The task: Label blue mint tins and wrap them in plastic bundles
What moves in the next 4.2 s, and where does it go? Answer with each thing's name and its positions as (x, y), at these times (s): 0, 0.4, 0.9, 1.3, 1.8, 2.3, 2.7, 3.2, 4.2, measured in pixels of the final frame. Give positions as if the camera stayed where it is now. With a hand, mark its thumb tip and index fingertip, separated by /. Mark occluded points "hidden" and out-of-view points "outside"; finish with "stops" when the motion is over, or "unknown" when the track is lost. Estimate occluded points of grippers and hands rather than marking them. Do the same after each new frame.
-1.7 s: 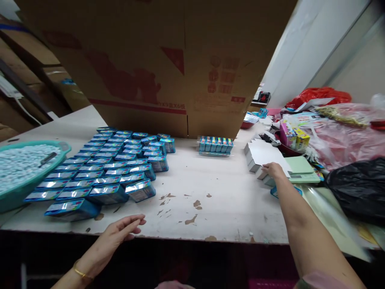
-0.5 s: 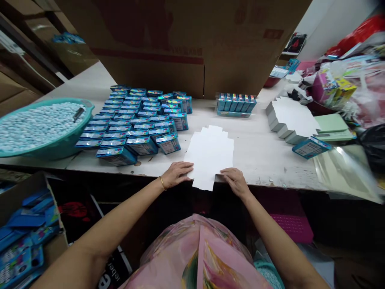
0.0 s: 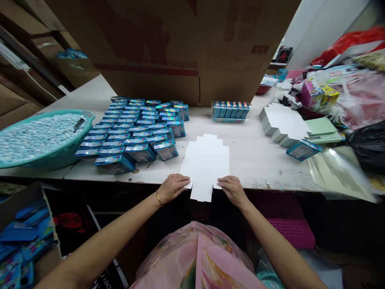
white and blue folding cardboard tray: (206, 165) (208, 163) (206, 156) (206, 155) (205, 154) (204, 154) (203, 153) (205, 153) (198, 154)
left hand: (187, 188)/(191, 181) (188, 179)/(191, 177) (203, 178)/(201, 181) (205, 177)/(202, 179) (207, 173)/(203, 177) (204, 173)/(205, 172) (206, 173)/(204, 174) (205, 178)/(203, 176) (205, 180)/(205, 181)
right hand: (221, 185)/(217, 184) (221, 180)/(218, 181) (210, 177)/(211, 180) (209, 195)/(204, 181) (213, 176)/(210, 171) (213, 180)/(210, 167) stops

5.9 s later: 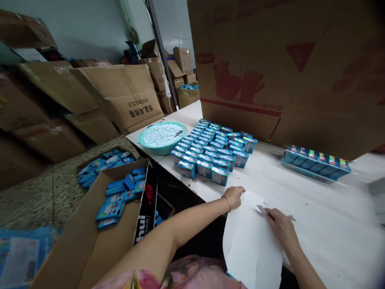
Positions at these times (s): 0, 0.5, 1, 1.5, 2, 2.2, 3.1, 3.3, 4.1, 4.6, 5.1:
white and blue folding cardboard tray: (251, 241) (248, 243) (253, 243) (254, 243) (259, 250) (256, 248) (262, 211) (262, 211) (259, 214) (257, 218) (256, 222)
left hand: (238, 198)/(245, 191) (238, 201)/(243, 203) (247, 204)/(243, 206) (248, 209)/(244, 202) (251, 201)/(248, 205) (247, 209)/(246, 206) (251, 227)/(255, 208) (244, 219)/(247, 212) (250, 195)/(245, 197) (243, 200)/(243, 200) (236, 204)/(238, 206)
right hand: (268, 213)/(263, 210) (265, 219)/(256, 215) (263, 214)/(260, 214) (261, 215)/(259, 209) (257, 214)/(256, 215) (256, 218)/(253, 213) (266, 223)/(267, 212) (260, 230)/(257, 224) (273, 214)/(265, 207) (266, 211)/(262, 209) (277, 210)/(270, 206)

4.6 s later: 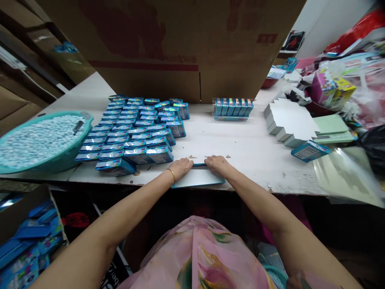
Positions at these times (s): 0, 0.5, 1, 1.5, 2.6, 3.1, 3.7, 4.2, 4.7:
white and blue folding cardboard tray: (199, 176) (199, 179) (204, 165) (203, 176) stops
bunch of four blue mint tins: (159, 143) (159, 143) (159, 143) (157, 144) (162, 153) (208, 152) (200, 154) stops
pair of blue mint tins: hidden hidden hidden hidden (175, 128) (175, 128) (175, 128) (170, 126) (160, 130)
left hand: (189, 166)/(191, 166) (185, 174)/(188, 173) (196, 173)/(191, 160) (148, 165)/(140, 156) (165, 166)/(143, 142) (210, 171)/(192, 134) (204, 177)/(188, 146) (174, 136)/(154, 122) (161, 142)/(144, 126)
right hand: (209, 165)/(207, 164) (216, 160)/(212, 159) (206, 164)/(214, 151) (146, 134)/(151, 125) (168, 139)/(167, 135) (221, 144)/(217, 135) (195, 155)/(194, 140) (172, 131)/(174, 114) (164, 139)/(163, 122)

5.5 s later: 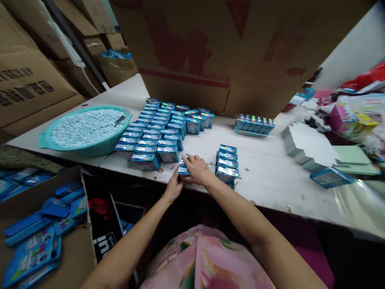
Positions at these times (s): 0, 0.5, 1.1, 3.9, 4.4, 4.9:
pair of blue mint tins: (185, 168) (228, 190) (225, 184) stops
clear plastic bag: hidden hidden hidden (260, 158) (250, 170) (249, 171)
left hand: (187, 179)/(182, 164) (213, 192)/(214, 180) (215, 198)/(219, 188) (261, 173)/(257, 174) (242, 169)/(240, 166) (235, 188)/(236, 179)
right hand: (183, 179)/(182, 157) (231, 200)/(238, 178) (227, 193)/(221, 172) (261, 174)/(255, 172) (247, 187)/(241, 183) (234, 182)/(236, 183)

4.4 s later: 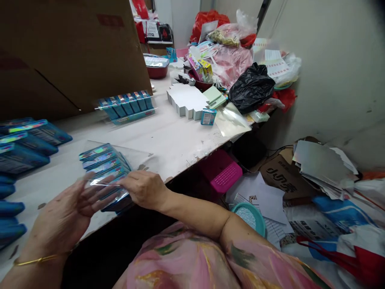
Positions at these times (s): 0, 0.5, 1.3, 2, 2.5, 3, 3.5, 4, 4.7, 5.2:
bunch of four blue mint tins: (103, 163) (103, 163) (103, 163) (103, 163) (96, 170) (101, 188) (86, 181) (62, 177) (78, 178) (71, 180)
pair of blue mint tins: (118, 198) (118, 198) (118, 198) (118, 198) (114, 198) (114, 224) (98, 218) (77, 215) (93, 217) (93, 219)
clear plastic bag: (114, 166) (116, 168) (76, 175) (6, 60) (94, 139) (98, 155) (95, 151) (92, 146) (98, 154) (109, 156)
left hand: (88, 179)/(97, 172) (100, 205)/(96, 193) (42, 214)/(40, 207) outside (82, 164)/(85, 160) unknown
right hand: (125, 186)/(119, 186) (99, 197)/(114, 191) (136, 169)/(135, 165) (80, 107)/(90, 105) (114, 148)/(116, 153) (121, 161)/(125, 164) (124, 158)/(123, 159) (115, 158)/(118, 162) (127, 170)/(130, 175) (131, 178)/(137, 182)

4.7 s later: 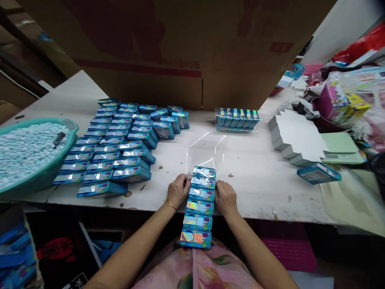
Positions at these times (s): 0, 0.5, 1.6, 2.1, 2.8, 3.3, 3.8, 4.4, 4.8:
white and blue folding cardboard tray: hidden hidden hidden (192, 192) (189, 191) (187, 191) (189, 194) (240, 112) (242, 113)
bunch of four blue mint tins: (202, 189) (201, 192) (201, 192) (192, 179) (191, 177) (189, 176) (196, 177) (253, 98) (253, 100)
pair of blue mint tins: (197, 230) (196, 233) (196, 233) (167, 197) (162, 195) (163, 196) (166, 193) (229, 96) (233, 98)
clear plastic bag: (205, 157) (210, 163) (200, 199) (187, 184) (185, 184) (182, 184) (185, 184) (244, 100) (245, 102)
left hand: (188, 180)/(189, 182) (188, 187)/(186, 191) unknown
right hand: (217, 186)/(215, 190) (216, 196)/(217, 201) (208, 245)/(213, 247) (169, 221)/(169, 226) (211, 163)/(212, 167) (209, 170)/(215, 173) (213, 154)/(216, 155) (273, 86)/(276, 91) (284, 117)/(288, 118)

